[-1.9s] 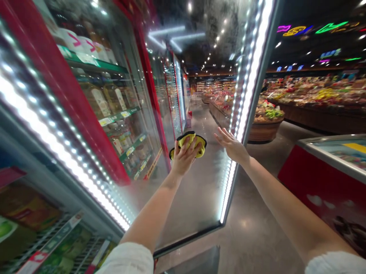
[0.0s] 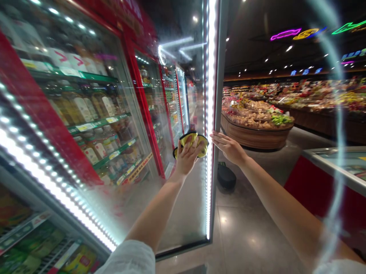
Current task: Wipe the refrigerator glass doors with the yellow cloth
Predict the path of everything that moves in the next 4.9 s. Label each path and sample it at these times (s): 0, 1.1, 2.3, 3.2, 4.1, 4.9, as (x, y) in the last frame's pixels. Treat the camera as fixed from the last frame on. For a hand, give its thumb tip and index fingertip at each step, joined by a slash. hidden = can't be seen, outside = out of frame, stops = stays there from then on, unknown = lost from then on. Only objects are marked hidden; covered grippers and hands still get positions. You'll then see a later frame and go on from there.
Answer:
yellow cloth with black trim: (192, 145) (186, 166) (148, 190) (122, 192) (82, 196) (81, 191)
left hand: (195, 156)/(204, 146) (188, 176)/(197, 170) (152, 195)/(158, 188) (127, 198)/(134, 192) (96, 200)/(90, 187) (96, 199)/(85, 186)
right hand: (218, 144)/(206, 142) (214, 166)/(205, 162) (192, 181)/(186, 170) (171, 189)/(161, 177) (149, 194)/(134, 182) (149, 194)/(130, 183)

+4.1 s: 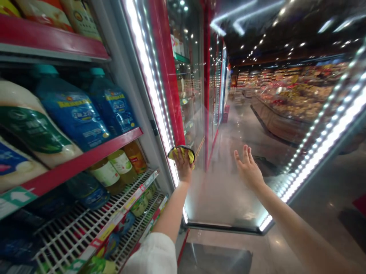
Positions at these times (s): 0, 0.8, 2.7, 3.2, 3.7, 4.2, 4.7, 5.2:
yellow cloth with black trim: (182, 156) (181, 152) (194, 164) (206, 167) (219, 165) (234, 162) (250, 163) (267, 165)
left hand: (191, 161)/(187, 150) (191, 160)/(185, 148) (200, 171)/(203, 163) (216, 171)/(214, 163) (226, 171)/(228, 163) (241, 169)/(245, 160) (256, 171)/(262, 163) (271, 175)/(281, 169)
right hand: (240, 164)/(234, 150) (240, 164)/(234, 151) (260, 172)/(254, 168) (261, 169)/(254, 161) (272, 178)/(265, 168) (277, 182)/(269, 173) (282, 185)/(276, 176) (293, 188)/(289, 178)

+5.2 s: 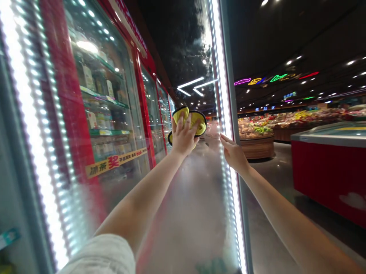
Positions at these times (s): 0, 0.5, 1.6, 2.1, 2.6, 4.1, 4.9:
yellow cloth with black trim: (188, 124) (210, 130) (214, 148) (214, 146) (215, 145) (210, 154) (208, 165)
left hand: (198, 138)/(201, 123) (214, 145)/(221, 131) (213, 161)/(218, 138) (213, 165)/(212, 137) (213, 162)/(216, 142) (189, 174)/(190, 157) (154, 180)/(151, 164)
right hand: (225, 148)/(216, 136) (235, 144)/(227, 136) (229, 147)/(221, 139) (221, 156)/(211, 148) (214, 157)/(217, 142) (200, 163)/(205, 149) (200, 169)/(197, 158)

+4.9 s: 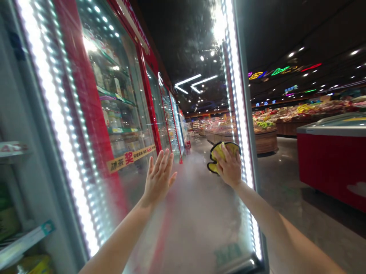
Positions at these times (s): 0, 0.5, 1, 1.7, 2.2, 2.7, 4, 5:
yellow cloth with black trim: (224, 156) (202, 172) (194, 176) (182, 158) (198, 151) (188, 156) (135, 174) (133, 169)
left hand: (174, 171)/(173, 155) (168, 175)/(166, 159) (162, 183)/(160, 167) (149, 193)/(145, 175) (149, 194)/(144, 176) (139, 204)/(133, 185) (121, 235)/(111, 214) (124, 244)/(114, 220)
right hand: (215, 160)/(212, 149) (198, 176)/(189, 170) (186, 182)/(178, 175) (175, 167)/(169, 156) (190, 159)/(186, 147) (183, 164)/(175, 153) (129, 187)/(118, 177) (125, 185)/(115, 174)

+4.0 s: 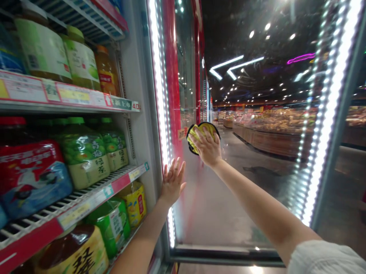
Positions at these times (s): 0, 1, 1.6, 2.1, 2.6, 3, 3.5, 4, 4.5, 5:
yellow cloth with black trim: (203, 138) (203, 133) (225, 151) (249, 140) (203, 144) (187, 144) (184, 142) (190, 168) (186, 190) (208, 156)
left hand: (185, 182)/(185, 163) (186, 189)/(184, 170) (184, 184)/(182, 166) (184, 186)/(183, 168) (181, 187)/(182, 170) (177, 192)/(178, 175) (171, 197)/(174, 180) (164, 197)/(167, 181) (166, 195)/(170, 179) (188, 189)/(184, 170)
right hand: (197, 147)/(190, 137) (196, 145)/(189, 135) (219, 160)/(213, 149) (238, 146)/(241, 132) (197, 153)/(191, 142) (182, 153)/(174, 145) (179, 152)/(171, 144) (187, 172)/(177, 169) (182, 197)/(174, 194) (201, 168)/(191, 159)

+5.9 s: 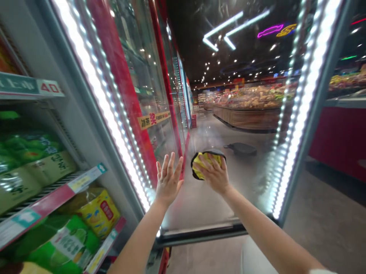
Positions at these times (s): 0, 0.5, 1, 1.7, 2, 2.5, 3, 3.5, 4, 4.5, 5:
yellow cloth with black trim: (208, 164) (235, 123) (247, 115) (252, 117) (249, 102) (244, 129) (248, 140) (244, 167) (245, 168) (230, 165) (217, 166)
right hand: (204, 172)/(196, 165) (227, 135)/(227, 118) (239, 124)/(243, 108) (247, 122)/(254, 107) (245, 111)/(248, 95) (239, 135)/(241, 121) (245, 141)/(250, 131) (243, 165)/(248, 155) (240, 170)/(240, 158) (226, 169)/(221, 157) (212, 171)/(206, 162)

